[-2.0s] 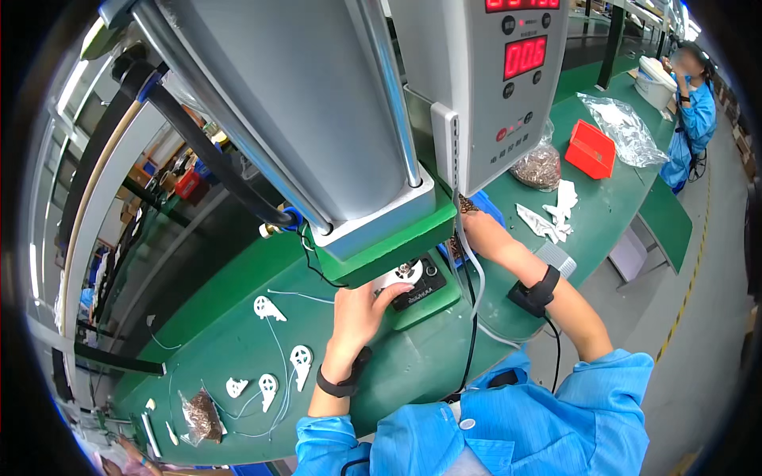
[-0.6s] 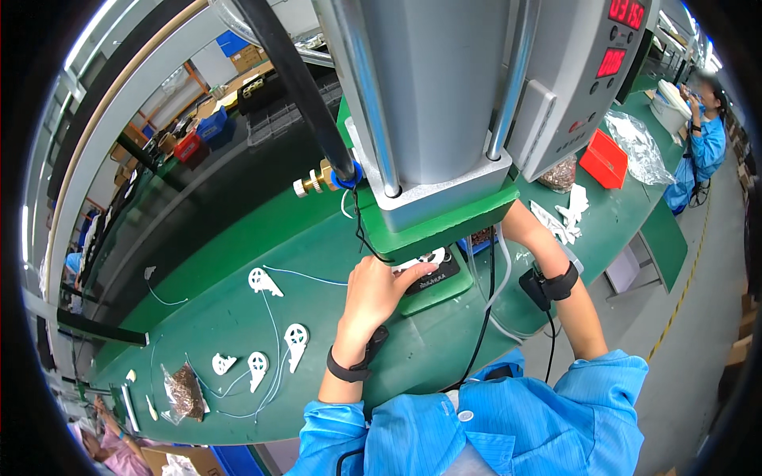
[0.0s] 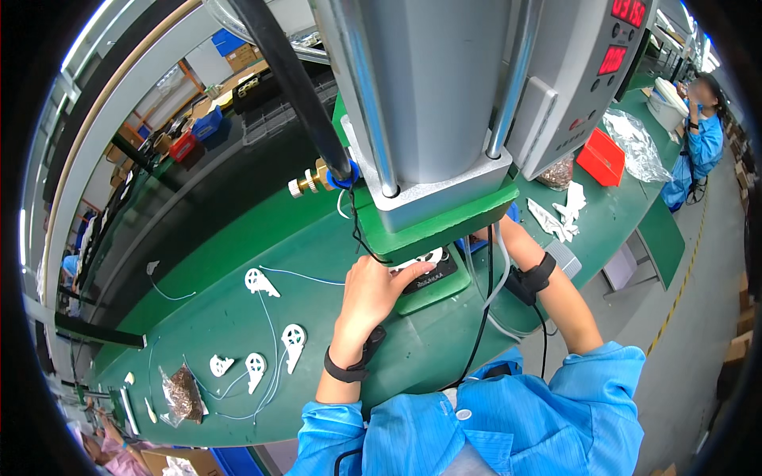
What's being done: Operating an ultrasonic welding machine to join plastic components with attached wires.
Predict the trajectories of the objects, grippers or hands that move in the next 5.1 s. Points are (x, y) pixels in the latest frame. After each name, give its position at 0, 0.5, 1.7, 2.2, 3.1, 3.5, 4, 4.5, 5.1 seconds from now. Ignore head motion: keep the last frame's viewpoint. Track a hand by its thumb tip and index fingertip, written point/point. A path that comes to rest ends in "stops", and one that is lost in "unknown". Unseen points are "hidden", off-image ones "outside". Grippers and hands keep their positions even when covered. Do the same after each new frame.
white plastic part with wire: (425, 258) (421, 259) (419, 259) (419, 260) (403, 262) (400, 268) (308, 165) (312, 122) (312, 122)
white plastic part with wire: (152, 267) (152, 267) (152, 267) (152, 267) (152, 267) (152, 267) (152, 267) (229, 194) (351, 302)
left hand: (426, 271)/(408, 245) (428, 272)/(409, 242) (425, 272)/(415, 244) (426, 267)/(410, 254) (399, 280)/(384, 272) (393, 266)/(386, 277) (315, 185)/(322, 201) (267, 217)/(253, 227) (341, 293)/(339, 287)
right hand: (461, 216)/(455, 204) (471, 205)/(469, 198) (429, 251)/(425, 238) (431, 249)/(426, 239) (546, 241)/(561, 208) (523, 255)/(521, 220) (496, 226)/(492, 220) (473, 215)/(471, 206) (494, 214)/(493, 215)

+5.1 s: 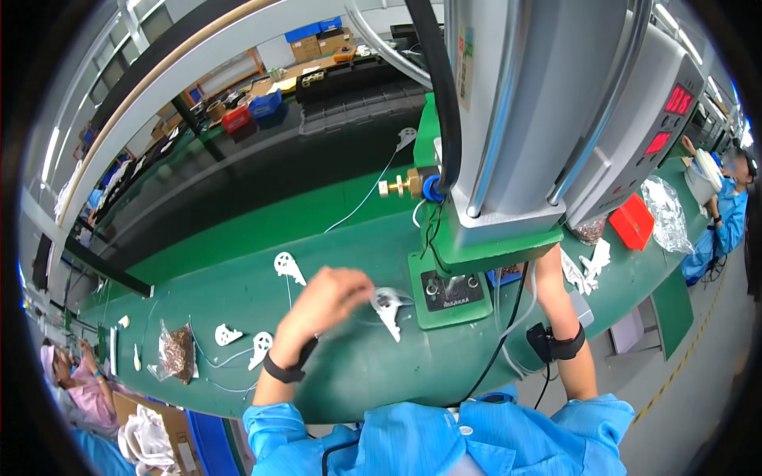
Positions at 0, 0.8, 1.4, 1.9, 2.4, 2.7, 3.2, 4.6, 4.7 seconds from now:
white plastic part with wire: (386, 305) (361, 304) (461, 280) (457, 278) (456, 281) (453, 281) (452, 285) (470, 260) (468, 226)
left hand: (368, 297)/(368, 291) (378, 315)/(357, 296) (469, 288)/(453, 252) (461, 294)/(450, 254) (461, 292)/(458, 248) (465, 299)/(451, 254) (456, 300)/(442, 276) (445, 276)/(435, 279) (432, 252)/(435, 266)
right hand: (523, 253)/(522, 254) (533, 266)/(529, 256) (530, 271)/(529, 260) (472, 268)/(475, 249) (466, 269)/(467, 254) (461, 271)/(459, 254) (465, 273)/(461, 260) (529, 263)/(528, 251) (530, 260)/(530, 254)

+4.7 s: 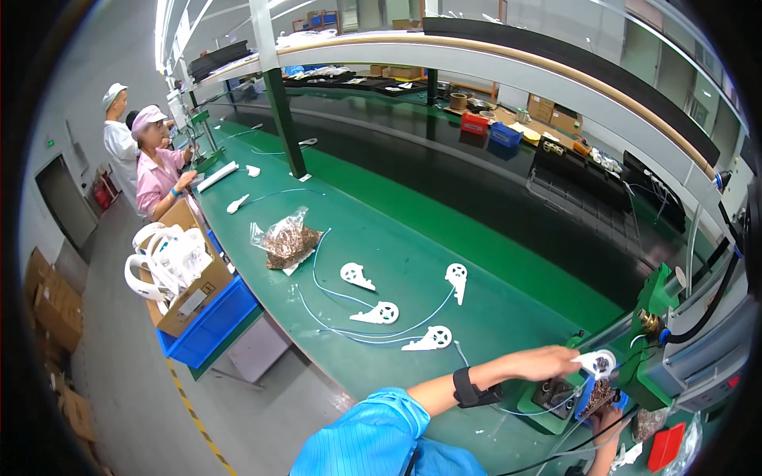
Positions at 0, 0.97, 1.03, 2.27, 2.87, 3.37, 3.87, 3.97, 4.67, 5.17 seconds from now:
white plastic part with wire: (598, 363) (571, 274) (571, 274) hidden hidden hidden hidden hidden hidden hidden
white plastic part with wire: (456, 277) (445, 286) (461, 262) (574, 379) (575, 393) (572, 393) (567, 396) (568, 396) stops
left hand: (579, 362)/(566, 373) (458, 270)/(441, 252) (462, 266)/(448, 253) (562, 394)/(575, 362) (572, 400)/(577, 377) (571, 401)/(566, 384) (569, 403)/(560, 387) (571, 403)/(561, 388) (559, 397)/(564, 377) (560, 393)/(564, 377)
right hand: (594, 419)/(597, 416) (589, 409)/(597, 400) (589, 408)/(597, 399) (601, 405)/(605, 401) (617, 414)/(621, 404) (585, 393)/(590, 381) (576, 393)/(578, 382) (577, 392)/(579, 382) (603, 462)/(625, 455) (596, 420)/(605, 410)

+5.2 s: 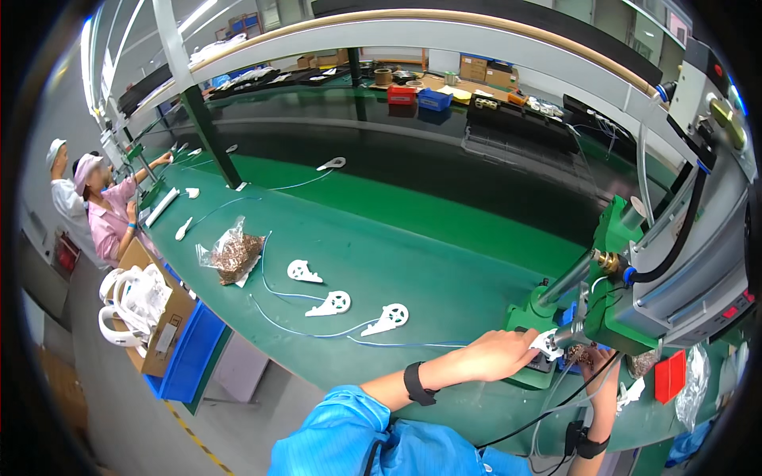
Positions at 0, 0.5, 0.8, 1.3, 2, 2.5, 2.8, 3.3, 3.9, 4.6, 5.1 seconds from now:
white plastic part with wire: (548, 344) (552, 339) (556, 332) (501, 266) (573, 218) hidden hidden hidden hidden hidden hidden
white plastic part with wire: (335, 163) (335, 163) (335, 163) (335, 163) (399, 176) (462, 198) (564, 345) (560, 345) (559, 348) (560, 340) (570, 328)
left hand: (534, 350)/(535, 332) (537, 338)/(534, 334) (539, 331)/(537, 328) (497, 261)/(483, 258) (403, 186)/(392, 164) (455, 213)/(452, 205) (538, 358)/(545, 320) (536, 360)/(542, 331) (533, 364)/(542, 330) (524, 343)/(531, 317) (538, 329)/(534, 332)
right hand: (585, 366)/(592, 354) (574, 356)/(575, 353) (574, 353)/(579, 350) (572, 359)/(574, 352) (568, 370)/(573, 358) (585, 359)/(588, 355) (591, 357)/(592, 349) (576, 351)/(577, 341) (551, 352)/(551, 342) (601, 405)/(627, 389) (596, 395)/(612, 376)

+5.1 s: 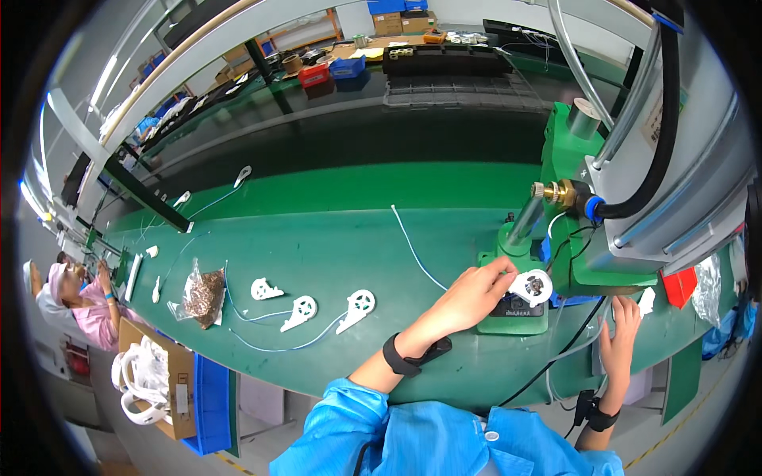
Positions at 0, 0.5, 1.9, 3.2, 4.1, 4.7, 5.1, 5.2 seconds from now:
white plastic part with wire: (532, 286) (451, 157) hidden hidden hidden hidden hidden hidden
white plastic part with wire: (358, 306) hidden (531, 298) stops
left hand: (513, 275)/(510, 278) (419, 163)/(415, 167) (533, 319)/(532, 275) stops
right hand: (604, 322)/(616, 298) (611, 326)/(620, 301) (610, 284)/(609, 271) (566, 279)/(569, 269) (541, 288)/(543, 275) (538, 284)/(537, 269) (534, 287)/(532, 276) (535, 290)/(532, 277)

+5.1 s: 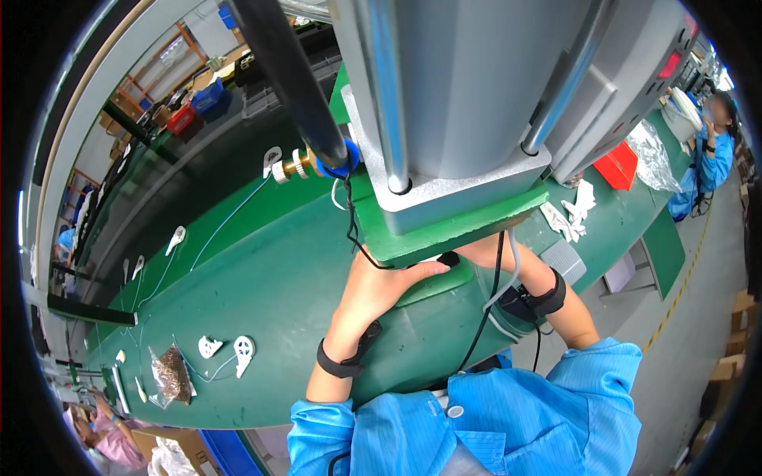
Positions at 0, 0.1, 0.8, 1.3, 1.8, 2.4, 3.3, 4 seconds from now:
white plastic part with wire: (429, 258) (432, 256) (418, 256) (420, 252) (358, 131) hidden hidden hidden
white plastic part with wire: (272, 157) (272, 157) (272, 157) (272, 157) (272, 157) (286, 123) (420, 264) (424, 262)
left hand: (442, 272)/(426, 234) (441, 271)/(424, 234) (412, 266)/(399, 243) (408, 260)/(398, 239) (348, 144)/(348, 133) (316, 150)/(311, 134) (426, 265)/(417, 237) (430, 261)/(417, 235)
right hand: (436, 240)/(430, 228) (438, 242)/(431, 229) (550, 238)/(568, 203) (512, 231)/(502, 210) (508, 233)/(495, 214) (492, 200)/(486, 181) (448, 239)/(441, 220) (441, 241)/(430, 226)

